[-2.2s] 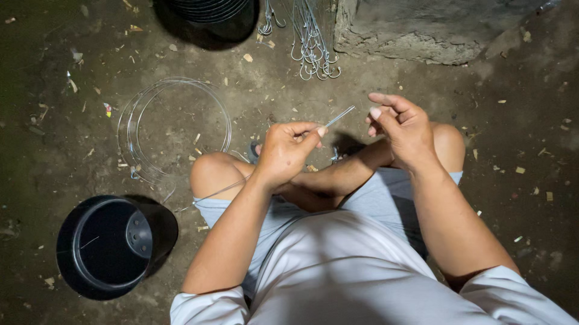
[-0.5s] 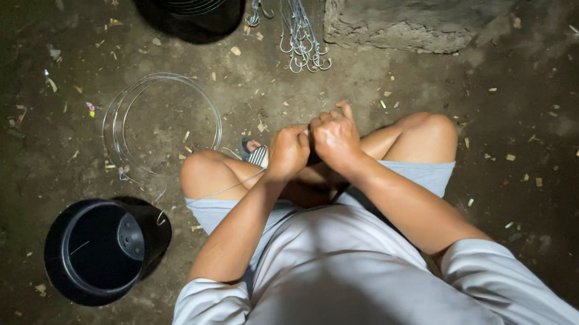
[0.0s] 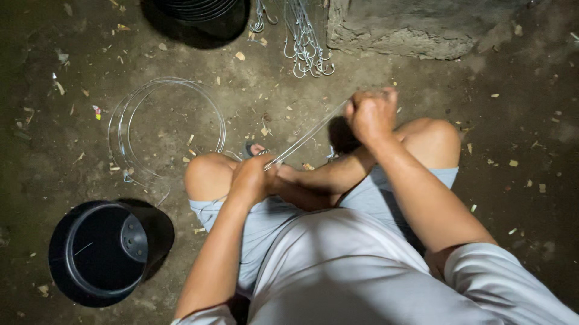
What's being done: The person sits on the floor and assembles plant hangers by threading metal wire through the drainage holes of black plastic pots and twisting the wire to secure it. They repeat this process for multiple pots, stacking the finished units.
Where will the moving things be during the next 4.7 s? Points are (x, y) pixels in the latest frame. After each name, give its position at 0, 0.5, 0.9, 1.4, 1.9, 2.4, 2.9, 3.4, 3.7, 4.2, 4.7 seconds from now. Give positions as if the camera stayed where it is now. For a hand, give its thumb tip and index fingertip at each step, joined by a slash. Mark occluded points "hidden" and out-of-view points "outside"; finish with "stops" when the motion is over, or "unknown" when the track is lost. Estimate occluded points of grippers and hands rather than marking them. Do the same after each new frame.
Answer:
three-strand wire hanger with hook: (279, 161) (288, 146) (297, 109) (278, 115) (275, 117) (279, 118) (280, 114) (283, 111) (284, 110) (284, 111) (285, 92)
left hand: (277, 166)/(276, 161) (281, 151)/(278, 150) (272, 137)/(263, 123) (242, 112)/(240, 99) (257, 112)/(257, 94) (260, 109)/(258, 90) (259, 109)/(258, 92) (259, 108)/(256, 91) (260, 109)/(259, 92) (254, 99)/(249, 90) (245, 72)/(247, 64)
right hand: (351, 103)/(355, 104) (293, 150)/(287, 135) (308, 110)/(303, 108) (297, 120)/(293, 114) (280, 113)/(280, 112) (283, 112)/(282, 110) (284, 111)/(284, 112) (279, 115)/(281, 115) (282, 112)/(285, 114) (285, 105)/(287, 112) (297, 89)/(290, 92)

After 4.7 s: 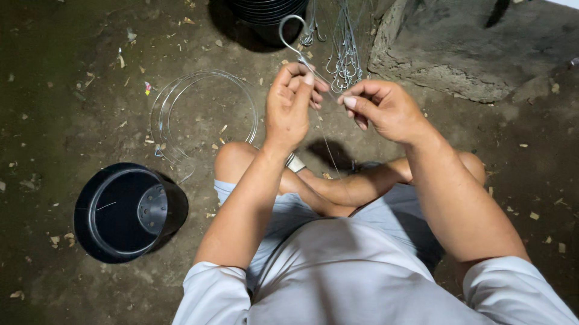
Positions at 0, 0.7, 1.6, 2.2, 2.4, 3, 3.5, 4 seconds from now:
three-strand wire hanger with hook: (337, 102) (309, 70) (318, 63) (311, 98) (316, 97) (328, 94) (370, 99) (350, 91)
left hand: (309, 77)/(312, 72) (258, 47)/(265, 31) (265, 26)/(268, 11) (293, 49)/(288, 39) (295, 54)/(287, 44) (307, 53)/(298, 44) (376, 73)/(371, 53) (346, 73)/(348, 60)
right hand: (348, 102)/(341, 104) (388, 110)/(382, 112) (369, 133)/(377, 106) (363, 147)/(367, 146) (366, 144)/(370, 144) (377, 145)/(374, 143) (371, 144)/(370, 141) (374, 136)/(374, 132)

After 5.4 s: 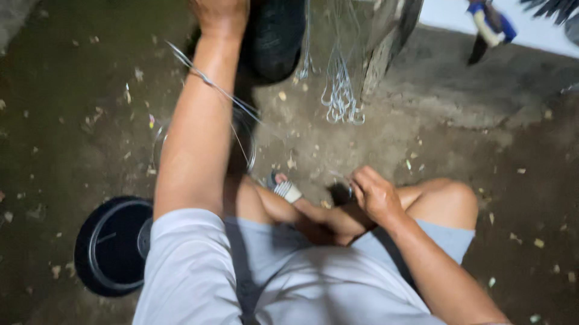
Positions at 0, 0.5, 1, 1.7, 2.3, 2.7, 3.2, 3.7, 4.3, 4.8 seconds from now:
three-strand wire hanger with hook: (258, 122) (240, 176) (244, 161) (233, 160) (233, 157) (233, 157) (234, 157) (235, 157) (234, 164) (235, 165)
black plastic pot: hidden (312, 87) (307, 151) (302, 159) stops
right hand: (353, 185)/(351, 179) (353, 192)/(350, 187) (352, 188)/(356, 186) (336, 169)/(335, 166) (337, 169)/(335, 166) (339, 169)/(337, 166) (338, 170)/(337, 167) (339, 173)/(336, 170) (337, 177)/(338, 176) (338, 177)/(339, 176)

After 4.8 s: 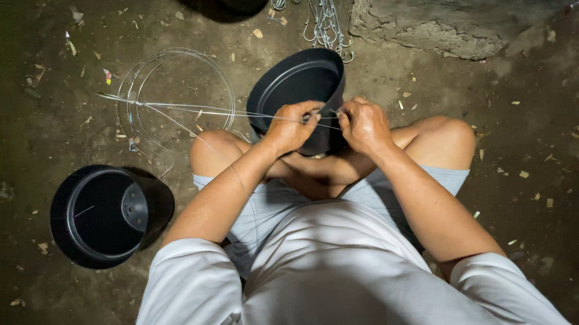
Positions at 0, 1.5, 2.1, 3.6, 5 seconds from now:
three-strand wire hanger with hook: (222, 111) (227, 107) (240, 94) (283, 84) (290, 76)
black plastic pot: (301, 99) (309, 99) (313, 100) (316, 102) (322, 101)
left hand: (320, 118)/(324, 106) (341, 122)/(339, 118) (344, 127)/(341, 126) (345, 134)/(340, 129) (347, 134)/(343, 123)
right hand: (341, 114)/(342, 113) (346, 128)/(348, 123) (349, 131)/(353, 118) (349, 135)/(354, 125) (349, 133)/(350, 129)

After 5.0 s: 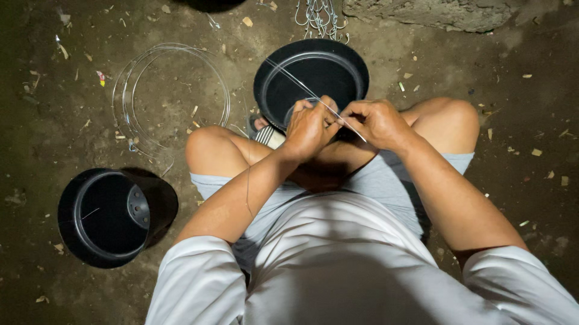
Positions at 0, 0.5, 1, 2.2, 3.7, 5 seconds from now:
three-strand wire hanger with hook: (276, 67) (282, 60) (323, 49) (334, 49) (325, 44) outside
left hand: (341, 123)/(335, 112) (339, 115)/(337, 114) (339, 108)/(335, 111) (339, 113)/(339, 108) (337, 109)/(340, 100) (330, 66)/(334, 41)
right hand: (342, 123)/(343, 118) (344, 121)/(344, 119) (343, 126)/(344, 123) (338, 118)/(349, 119) (340, 128)/(339, 120) outside

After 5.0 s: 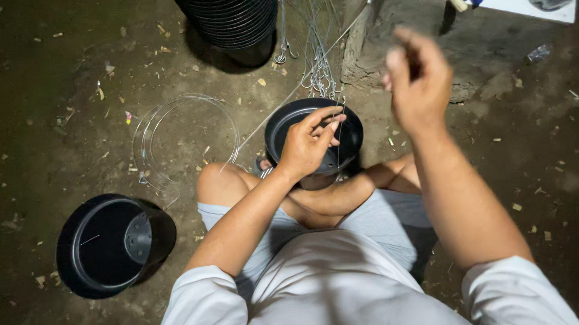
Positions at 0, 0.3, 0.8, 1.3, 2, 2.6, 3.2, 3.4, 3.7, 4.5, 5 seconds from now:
three-strand wire hanger with hook: (348, 41) (379, 56) (372, 91) (353, 98) (315, 95) (310, 106) (320, 108) (348, 104) (351, 94) (314, 90) (313, 95)
black plastic pot: (314, 140) (314, 140) (314, 140) (314, 140) (314, 140) (314, 140) (320, 141) (328, 141) (317, 138) (303, 138) (304, 137)
left hand: (336, 125)/(340, 107) (339, 124)/(348, 105) (312, 117)/(314, 99) (274, 174)/(281, 170) (288, 168)/(290, 167) (298, 176)/(298, 177) (270, 138)/(273, 138) (280, 146)/(283, 141) (310, 144)/(309, 138) (295, 132)/(297, 129) (301, 133)/(302, 131)
right hand: (389, 56)/(393, 38) (437, 8)/(429, 21) (466, 39)/(457, 52) (463, 39)/(447, 54) (306, 193)/(304, 192) (292, 201)/(293, 201) (327, 199)/(325, 201) (343, 188)/(340, 187) (348, 160)/(347, 161) (328, 135)/(327, 136) (323, 136)/(322, 136)

